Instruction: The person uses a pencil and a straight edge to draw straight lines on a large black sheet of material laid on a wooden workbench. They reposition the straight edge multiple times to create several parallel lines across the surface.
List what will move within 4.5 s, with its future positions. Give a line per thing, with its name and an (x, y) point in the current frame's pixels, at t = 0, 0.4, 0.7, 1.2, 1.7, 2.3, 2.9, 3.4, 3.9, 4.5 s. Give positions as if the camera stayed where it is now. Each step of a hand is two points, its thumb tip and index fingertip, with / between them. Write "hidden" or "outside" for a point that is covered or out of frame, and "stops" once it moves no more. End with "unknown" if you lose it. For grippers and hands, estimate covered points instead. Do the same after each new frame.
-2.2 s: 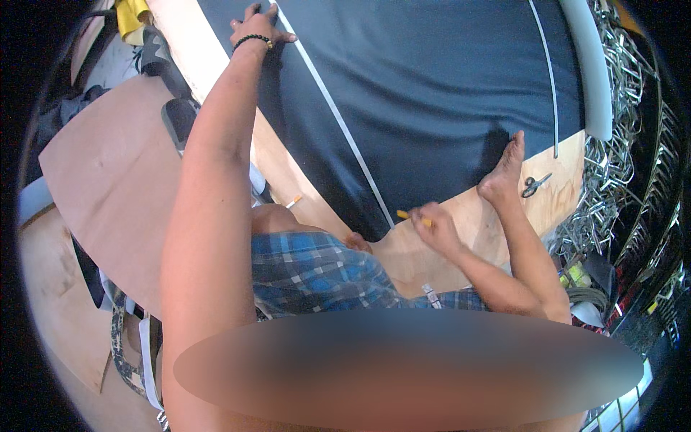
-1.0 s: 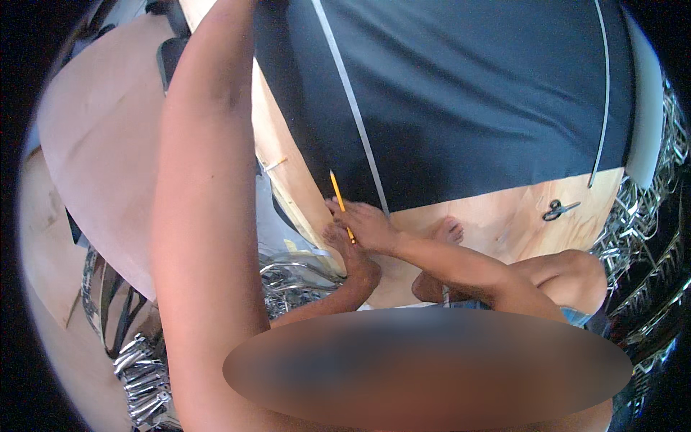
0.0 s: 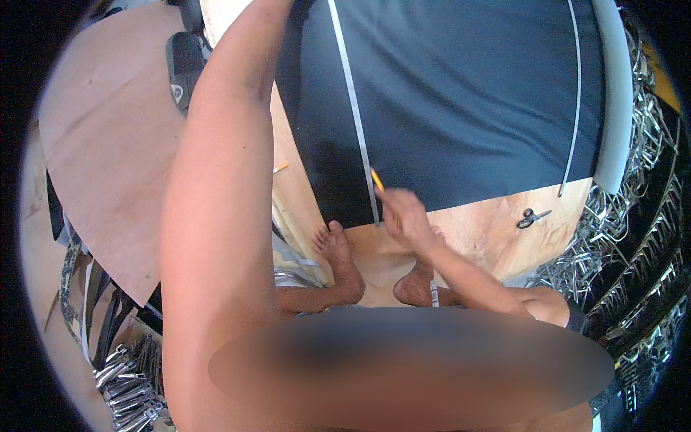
yellow pencil: (379, 185) (398, 247) (500, 157) outside outside hidden outside hidden outside hidden
long metal straight edge: (335, 16) outside outside outside outside outside outside outside outside outside
left hand: outside (329, 1)/outside (333, 2)/outside (330, 9)/outside (321, 17)/outside (325, 24)/outside (327, 22)/outside outside outside outside
right hand: (385, 209)/(379, 190) (404, 255)/(397, 239) (497, 170)/(489, 151) outside outside unknown

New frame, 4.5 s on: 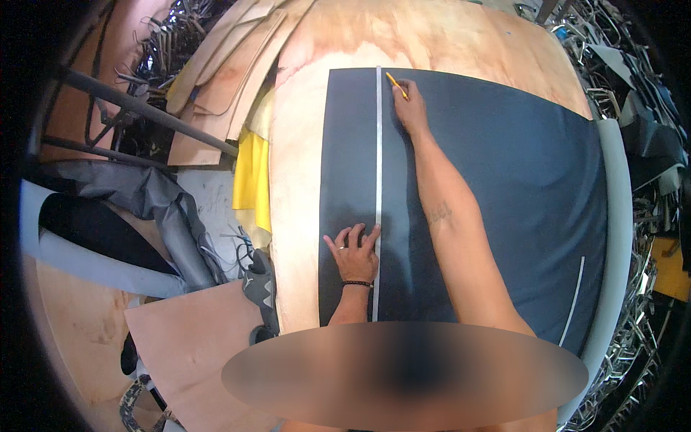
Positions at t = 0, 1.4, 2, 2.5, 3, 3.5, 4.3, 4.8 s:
yellow pencil: (397, 86) (397, 90) (398, 163) (457, 316) (452, 327) (448, 336) outside hidden
long metal straight edge: (376, 286) (374, 288) (370, 295) (384, 322) (384, 322) (384, 322) (385, 318) (402, 353)
right hand: (394, 85)/(398, 81) (393, 90)/(397, 82) (400, 166)/(404, 157) (456, 323)/(454, 312) (466, 356)/(468, 348) (433, 354)/(436, 345) outside/(469, 431) outside

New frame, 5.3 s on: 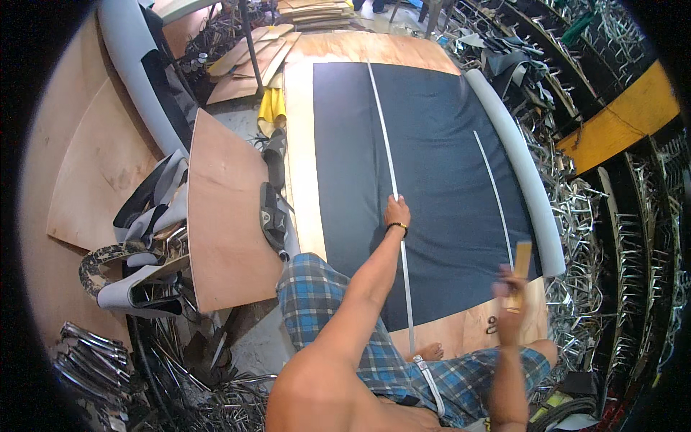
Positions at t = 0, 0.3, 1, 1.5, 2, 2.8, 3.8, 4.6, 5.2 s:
yellow pencil: (520, 273) (426, 319) (421, 326) (411, 322) (416, 315) stops
long metal straight edge: (394, 187) (385, 190) (382, 201) (383, 198) (385, 194) (384, 195) (379, 192) (383, 199) (384, 205)
left hand: (400, 194)/(395, 199) (394, 192)/(390, 198) (389, 232)/(377, 216) (393, 227)/(383, 215) stops
right hand: (498, 290)/(504, 282) (415, 310)/(412, 315) (410, 331)/(414, 331) (401, 328)/(405, 329) (402, 328)/(407, 316) stops

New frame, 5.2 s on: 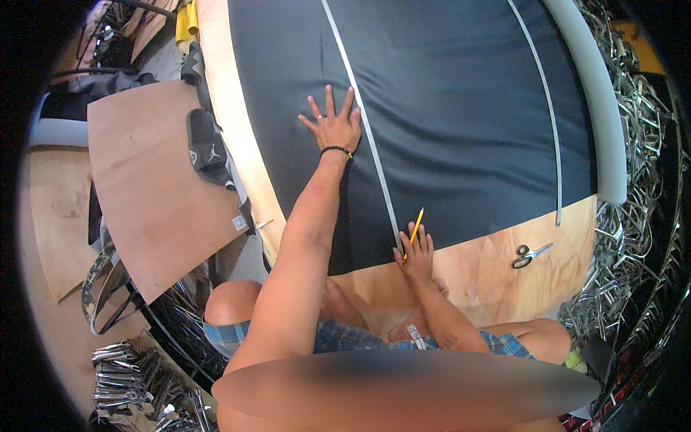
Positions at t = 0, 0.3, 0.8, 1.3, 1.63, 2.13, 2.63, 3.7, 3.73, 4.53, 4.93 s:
yellow pencil: (413, 234) (416, 232) (415, 233) (412, 230) (403, 187) (398, 148) (397, 158) (401, 163) (401, 164) (399, 160) (402, 80)
long metal straight edge: (352, 81) (354, 80) (354, 82) (351, 79) (346, 51) (341, 45) (329, 15) (330, 16) (330, 17) (332, 19) (334, 21)
right hand: (395, 249)/(402, 231) (398, 248)/(404, 231) (400, 247)/(404, 233) (397, 244)/(401, 231) (379, 199)/(392, 186) (376, 161)/(384, 154) (379, 166)/(386, 161) (381, 173)/(387, 167) (381, 173)/(387, 167) (379, 169)/(385, 163) (397, 86)/(400, 75)

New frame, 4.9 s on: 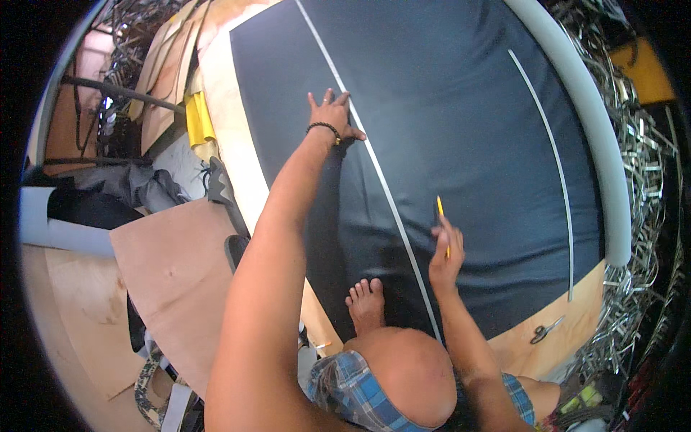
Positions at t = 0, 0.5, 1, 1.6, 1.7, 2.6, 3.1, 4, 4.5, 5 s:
yellow pencil: (444, 225) (345, 57) (340, 55) (428, 272) (436, 307) (418, 208) (369, 123) (448, 375) (434, 287) (430, 290)
left hand: (364, 142)/(346, 100) (366, 148)/(351, 106) (365, 147)/(349, 104) (352, 136)/(338, 95) (348, 132)/(333, 92) (355, 136)/(341, 97) (363, 143)/(346, 101) (354, 136)/(338, 92) (352, 130)/(332, 90) (351, 128)/(331, 89)
right hand: (440, 233)/(441, 218) (346, 60)/(345, 55) (340, 57)/(345, 55) (430, 283)/(429, 271) (438, 319)/(437, 308) (421, 227)/(420, 211) (372, 132)/(370, 120) (449, 386)/(450, 376) (420, 312)/(431, 300) (417, 311)/(424, 302)

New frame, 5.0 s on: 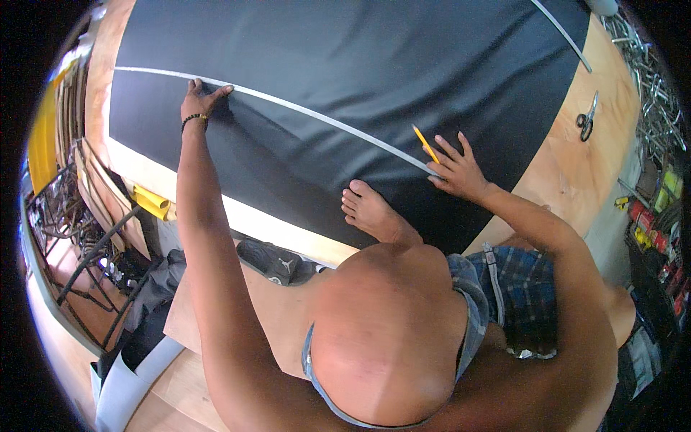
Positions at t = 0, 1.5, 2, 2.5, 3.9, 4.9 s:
yellow pencil: (428, 148) (428, 164) (434, 152) (438, 152) (448, 143) (447, 151)
left hand: (231, 89)/(195, 83) (234, 91)/(196, 81) (230, 89)/(195, 82) (233, 90)/(201, 83) (245, 89)/(208, 76) (243, 90)/(204, 79)
right hand: (432, 178)/(432, 165) (435, 192)/(429, 177) (443, 187)/(438, 168) (449, 185)/(445, 167) (454, 178)/(448, 163) (452, 180)/(447, 166)

